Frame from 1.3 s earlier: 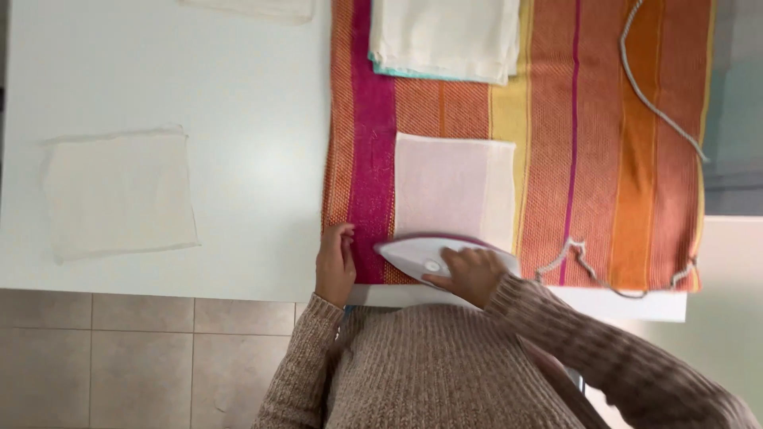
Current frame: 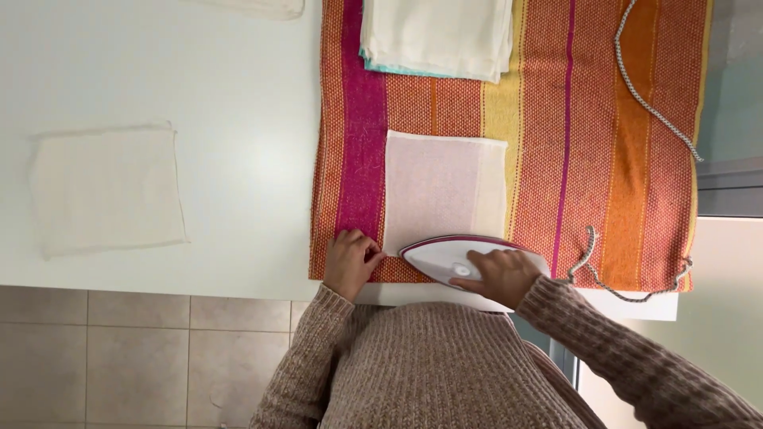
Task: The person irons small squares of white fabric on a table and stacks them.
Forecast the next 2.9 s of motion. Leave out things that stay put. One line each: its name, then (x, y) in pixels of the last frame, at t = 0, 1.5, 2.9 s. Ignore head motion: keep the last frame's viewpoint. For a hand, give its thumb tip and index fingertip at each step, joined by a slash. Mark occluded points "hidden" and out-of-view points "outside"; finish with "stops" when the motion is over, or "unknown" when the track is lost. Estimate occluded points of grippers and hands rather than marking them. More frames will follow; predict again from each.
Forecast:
white and magenta steam iron: (471, 267) (455, 260) (615, 253)
thin white fabric square: (445, 194) (445, 194) (449, 223)
left hand: (381, 253)/(374, 253) (371, 245)/(358, 243) (411, 182)/(404, 171)
right hand: (457, 282)/(473, 262) (437, 275)/(456, 254) (422, 180)/(418, 144)

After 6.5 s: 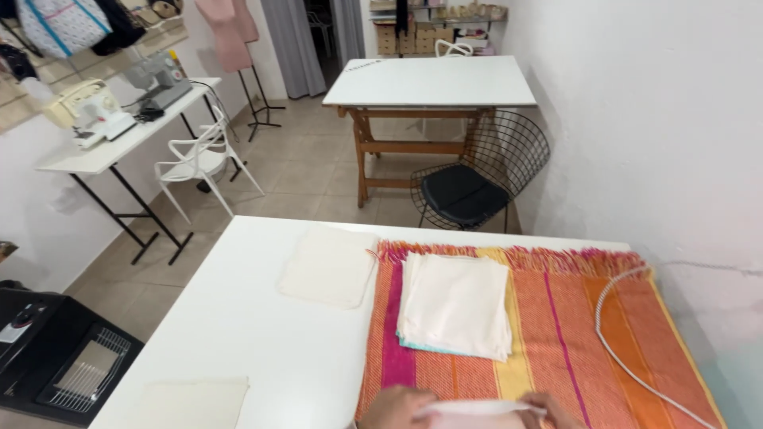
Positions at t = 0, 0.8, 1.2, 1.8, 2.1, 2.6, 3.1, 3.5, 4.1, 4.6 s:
white and magenta steam iron: outside outside outside outside outside outside outside outside outside (417, 382)
thin white fabric square: (477, 417) outside outside outside outside outside outside stops
left hand: (432, 413)/(438, 405) outside outside outside (413, 394)/(395, 381) (413, 377)/(405, 363) (400, 427)/(384, 401) outside outside outside
right hand: (534, 419)/(527, 398) outside outside outside (493, 403)/(499, 386) (498, 397)/(504, 388) outside outside outside (415, 385)/(441, 381)

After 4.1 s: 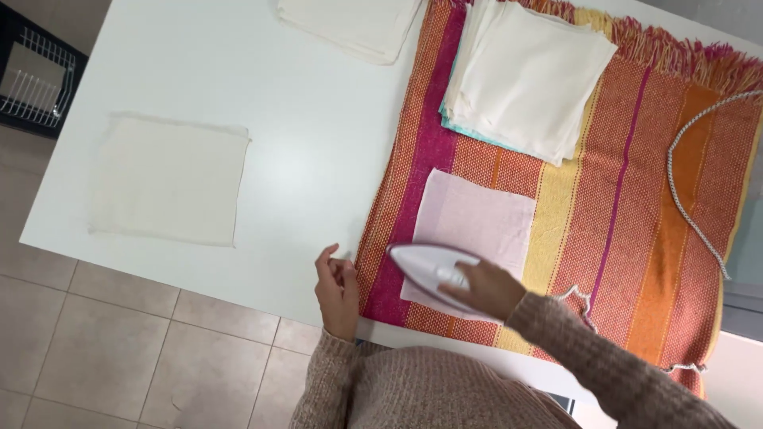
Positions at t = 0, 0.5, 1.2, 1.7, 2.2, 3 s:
white and magenta steam iron: (453, 278) (473, 197) (475, 253) (488, 300) (511, 220) (463, 222)
left hand: (346, 262)/(336, 245) (342, 262)/(330, 241) (371, 258)/(359, 238) (370, 257)/(361, 236) (370, 259)/(361, 238) (362, 261)/(355, 239)
right hand: (439, 285)/(454, 269) (453, 191)/(479, 190) (465, 264)/(486, 252) (477, 313)/(495, 294) (493, 218)/(516, 225) (448, 224)/(471, 214)

